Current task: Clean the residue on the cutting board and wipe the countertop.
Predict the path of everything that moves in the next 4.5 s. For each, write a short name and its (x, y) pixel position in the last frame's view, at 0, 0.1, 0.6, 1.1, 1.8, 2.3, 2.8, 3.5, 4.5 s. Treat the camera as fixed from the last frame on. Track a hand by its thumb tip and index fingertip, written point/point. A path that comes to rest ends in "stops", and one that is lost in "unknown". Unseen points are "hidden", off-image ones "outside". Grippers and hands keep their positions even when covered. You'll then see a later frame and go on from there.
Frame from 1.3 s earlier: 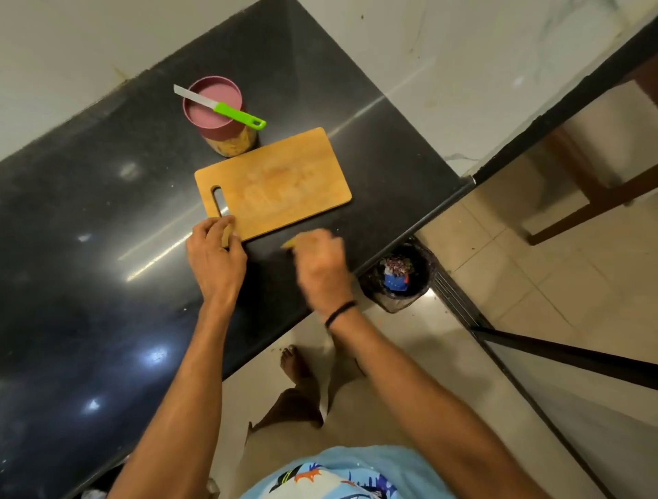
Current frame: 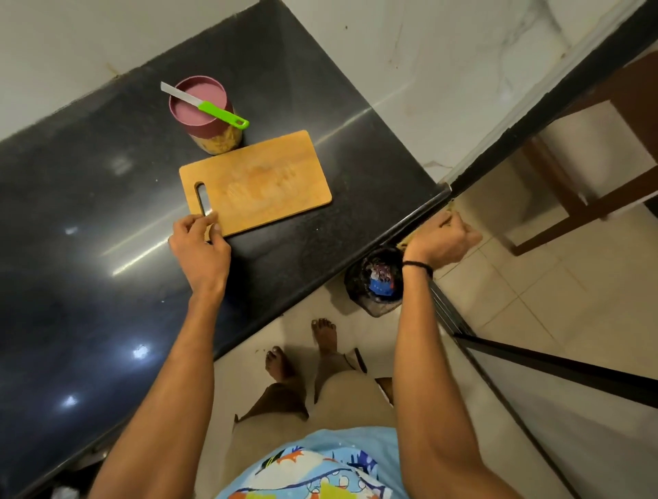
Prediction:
yellow cloth: (448, 209) (437, 195) (418, 275) (342, 265) (207, 288) (149, 300) (137, 306) (109, 300) (58, 297)
left hand: (215, 227)/(215, 219) (214, 227)/(213, 218) (208, 238)/(206, 220) (257, 243)/(261, 233) (183, 300)/(191, 309) (167, 298)/(155, 253) (140, 283)/(179, 280) (64, 267)/(113, 257) (30, 312)/(44, 265)
right hand: (446, 210)/(449, 206) (431, 203)/(433, 200) (449, 250)/(451, 251) (360, 243)/(350, 239) (231, 235)/(239, 239) (64, 264)/(72, 261) (44, 249)/(65, 250) (57, 305)/(99, 275) (47, 296)/(76, 254)

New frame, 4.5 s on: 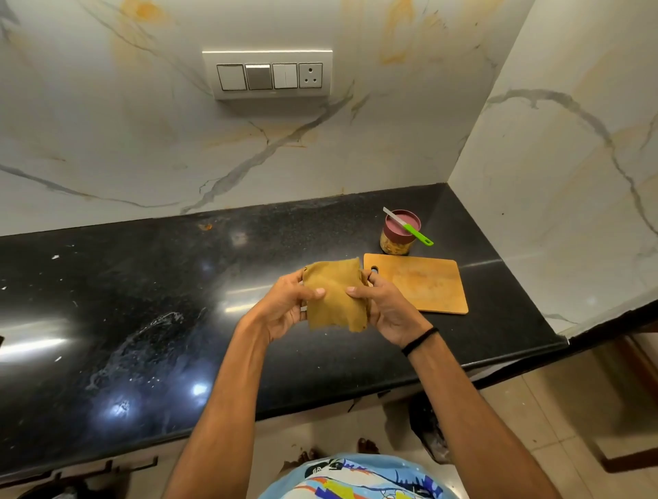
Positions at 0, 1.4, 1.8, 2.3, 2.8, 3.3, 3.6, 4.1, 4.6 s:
yellow cloth: (335, 293) (363, 247) (408, 192) (396, 188) (390, 189) stops
wooden cutting board with handle slot: (416, 283) (416, 283) (416, 283) (416, 283) (416, 283) (415, 281) (393, 290) (369, 302) (370, 302)
jar with pink lid: (399, 233) (399, 233) (399, 233) (399, 233) (399, 233) (399, 233) (399, 233) (399, 233) (367, 235)
knife with green handle: (408, 227) (408, 227) (408, 227) (408, 227) (408, 227) (408, 227) (408, 227) (408, 227) (365, 219)
left hand: (330, 294)/(327, 274) (334, 233)/(343, 227) (386, 189)/(396, 190) (387, 185)/(376, 181) (373, 194)/(369, 195) (380, 265)/(368, 253) (349, 285)/(333, 276) (327, 297)/(310, 286) (326, 297)/(311, 284)
right hand: (343, 289)/(344, 275) (413, 227)/(378, 230) (421, 188)/(420, 183) (405, 185)/(410, 181) (411, 191)/(407, 190) (447, 261)/(450, 257) (426, 272)/(437, 260) (402, 224)/(433, 202) (365, 246)/(366, 217)

